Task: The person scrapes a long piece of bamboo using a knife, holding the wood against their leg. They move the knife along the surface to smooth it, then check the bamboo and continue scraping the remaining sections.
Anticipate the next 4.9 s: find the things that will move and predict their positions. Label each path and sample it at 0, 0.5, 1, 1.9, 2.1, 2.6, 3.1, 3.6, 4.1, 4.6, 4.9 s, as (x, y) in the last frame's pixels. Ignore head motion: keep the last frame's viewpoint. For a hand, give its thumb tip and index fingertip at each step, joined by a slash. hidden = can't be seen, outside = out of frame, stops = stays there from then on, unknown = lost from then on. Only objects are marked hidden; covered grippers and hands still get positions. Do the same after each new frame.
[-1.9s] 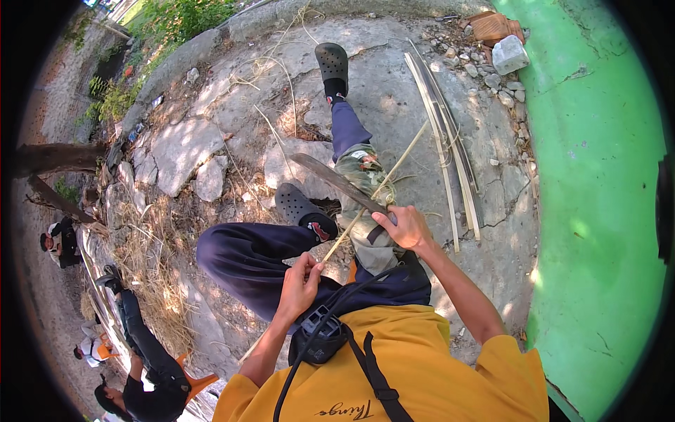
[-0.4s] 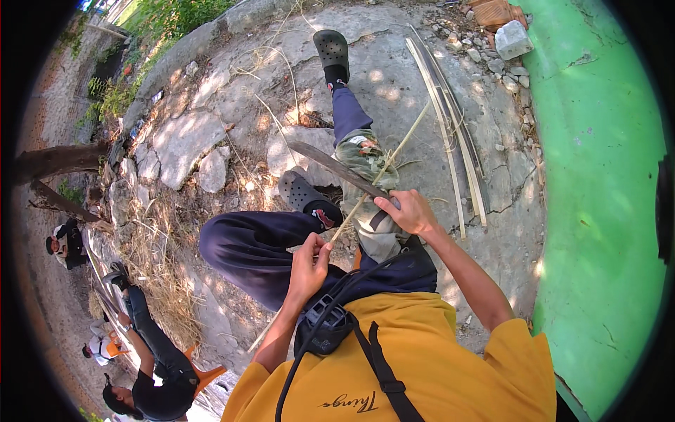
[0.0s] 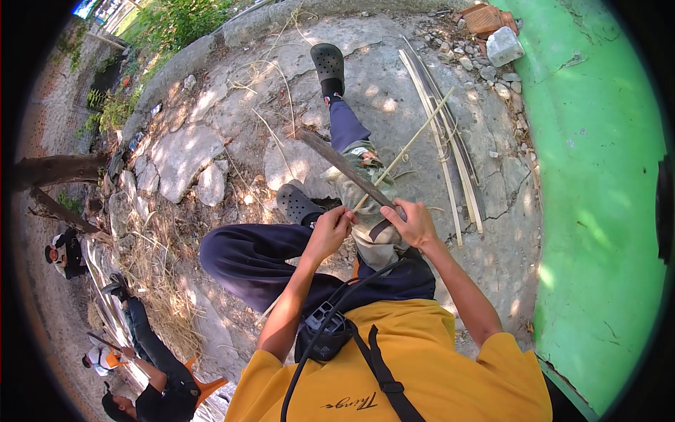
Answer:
machete knife: (351, 172) (371, 152) (385, 153) (336, 165) (333, 166) (334, 165) (328, 161) (332, 165) (327, 175) (321, 179) (334, 164)
thin bamboo strip: (352, 213) (320, 203) (314, 176) (349, 189) (351, 190) (350, 195) (349, 186) (355, 190) (350, 196) (347, 201) (345, 211)
left hand: (350, 210)/(353, 221) (356, 168)/(340, 167) (346, 137)/(334, 136) (350, 183)/(349, 188) (352, 185)/(355, 192) (348, 190)/(348, 196) (348, 181)/(350, 185) (356, 178)/(358, 185) (349, 189)/(351, 193) (347, 198)/(348, 204) (344, 206)/(347, 212)
right hand: (382, 206)/(394, 210) (387, 203)/(402, 200) (400, 205)/(414, 206) (369, 195)/(387, 194) (367, 195)/(386, 196) (367, 189)/(387, 195) (368, 193)/(385, 197) (366, 186)/(382, 192) (361, 194)/(382, 200) (356, 197)/(379, 204) (365, 186)/(385, 196)

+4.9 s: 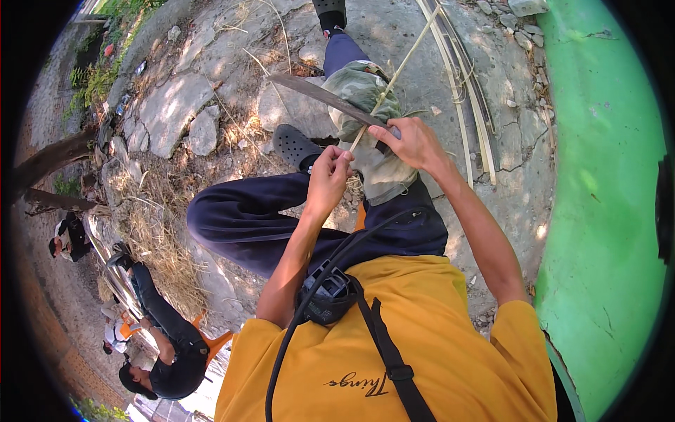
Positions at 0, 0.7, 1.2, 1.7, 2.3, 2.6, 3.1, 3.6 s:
machete knife: (334, 102) (328, 113) (326, 113) (338, 102) (333, 105) (338, 105) (339, 98) (338, 99)
thin bamboo strip: (348, 155) (346, 154) (343, 156) (332, 180) (341, 165) (355, 147) (345, 161) (340, 172)
left hand: (347, 149)/(350, 156) (347, 145)/(347, 152) (341, 155)/(342, 162) (332, 171)/(334, 179) (349, 156)/(350, 167) (360, 138)/(364, 158) (351, 146)/(355, 166) (348, 159)/(348, 179)
right hand: (372, 127)/(394, 138) (368, 134)/(392, 145) (364, 141)/(391, 144) (373, 130)/(395, 138) stops

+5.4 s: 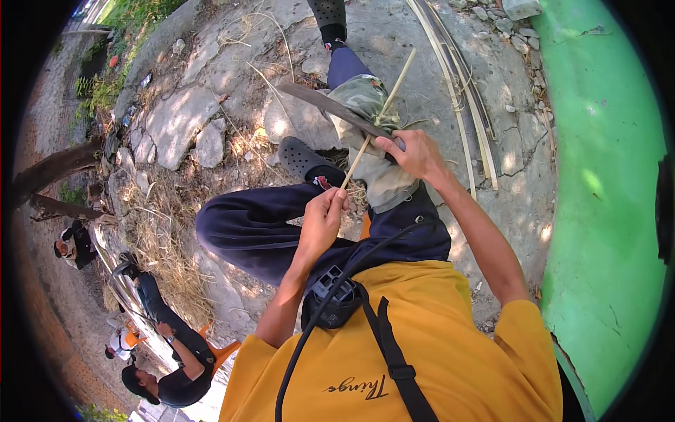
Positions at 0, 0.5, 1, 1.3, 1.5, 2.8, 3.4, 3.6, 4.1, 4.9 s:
machete knife: (342, 112) (329, 121) (334, 123) (333, 124) (340, 116) (337, 119) (340, 117) (344, 113) (340, 112) (332, 125)
thin bamboo strip: (335, 202) (334, 202) (331, 197) (332, 205) (322, 233) (348, 181) (347, 179) (338, 191) stops
left hand: (342, 186)/(342, 204) (340, 188)/(340, 207) (337, 183)/(337, 202) (337, 195)/(338, 213) (329, 216)/(330, 233) (360, 164)/(367, 173) (356, 158)/(359, 165) (355, 165)/(355, 174) (350, 169)/(351, 179) (348, 167)/(350, 176)

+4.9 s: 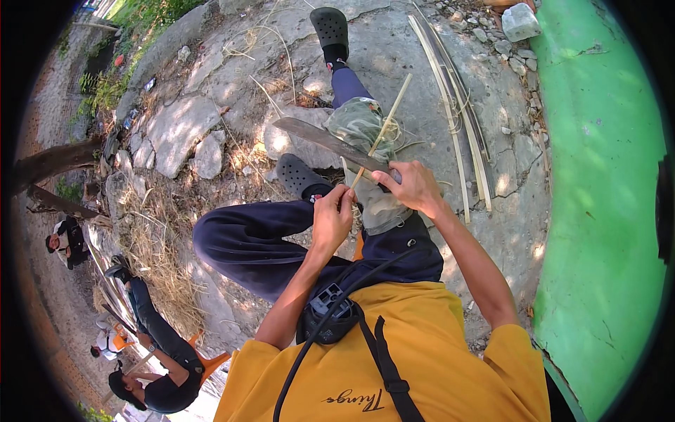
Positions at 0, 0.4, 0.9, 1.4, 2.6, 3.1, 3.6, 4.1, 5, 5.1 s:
machete knife: (336, 146) (342, 140) (338, 141) (333, 150) (347, 130) (341, 140) (342, 133) (349, 131) (335, 146) (332, 148)
thin bamboo strip: (339, 209) (338, 216) (336, 216) (337, 209) (333, 225) (327, 227) (319, 238) (324, 212) (339, 206) (336, 209)
left hand: (350, 187)/(351, 196) (350, 192)/(352, 200) (349, 192)/(350, 202) (349, 187)/(351, 198) (345, 202)/(348, 212) (338, 207)/(341, 217) (329, 217)/(329, 226) (343, 188)/(349, 197) (352, 170)/(358, 177) (350, 171)/(356, 179)

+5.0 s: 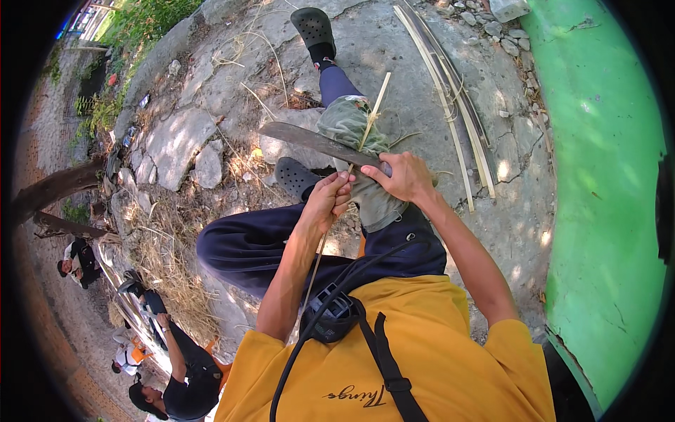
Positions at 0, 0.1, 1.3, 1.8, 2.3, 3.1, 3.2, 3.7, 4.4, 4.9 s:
machete knife: (325, 146) (323, 148) (325, 144) (325, 151) (329, 137) (339, 129) (331, 129) (333, 134) (333, 136) (338, 128)
thin bamboo strip: (334, 206) (332, 209) (337, 198) (337, 198) (339, 198) (340, 220) (330, 212) (329, 223) (324, 234) (304, 272)
left hand: (344, 168)/(352, 175) (342, 170)/(349, 177) (348, 163)/(353, 171) (353, 161)/(358, 170) (353, 161)/(357, 172) (353, 183)/(357, 191) (346, 176)/(349, 186) (345, 185)/(348, 196) (338, 199)/(341, 209) (320, 239)/(321, 247)
right hand: (362, 169)/(384, 163) (360, 170)/(382, 163) (363, 168)/(383, 159) (366, 169)/(388, 166) (366, 164)/(386, 165) (371, 158)/(391, 163) (369, 160)/(387, 165) (370, 161)/(393, 165) (369, 161)/(391, 167) (373, 156)/(393, 165)

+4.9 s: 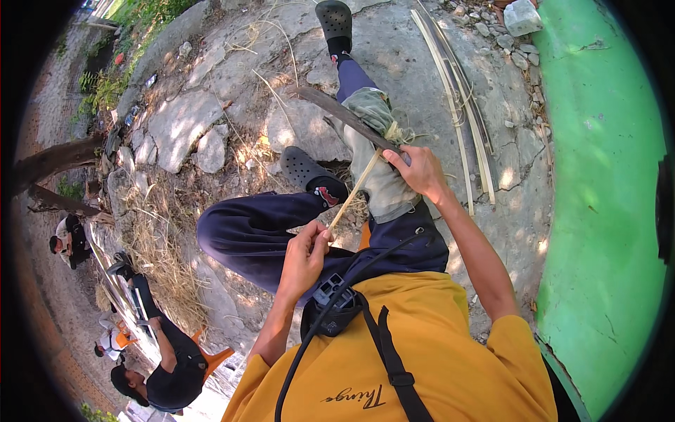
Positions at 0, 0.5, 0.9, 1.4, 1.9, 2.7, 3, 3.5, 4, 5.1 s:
machete knife: (351, 120) (345, 124) (346, 120) (390, 99) (426, 150) hidden hidden hidden hidden hidden
thin bamboo strip: (307, 262) (301, 272) (292, 273) (246, 263) (207, 138) (237, 103) (228, 99) (283, 90) (298, 105) (297, 104)
left hand: (326, 229)/(326, 237) (320, 240)/(321, 249) (309, 245)/(310, 253) (265, 246)/(261, 248) (253, 109)/(252, 113) (255, 91)/(256, 92) (249, 93)/(251, 92) (267, 86)/(257, 68) (311, 124)/(309, 133) (330, 136)/(336, 132)
right hand: (384, 150)/(401, 161) (379, 151)/(399, 162) (381, 151)/(401, 161) (418, 144)/(414, 162) (424, 176)/(436, 178) (441, 59)/(437, 56) (391, 86)/(383, 92) (367, 148)/(359, 155) (354, 168)/(348, 171) (357, 177)/(351, 181)

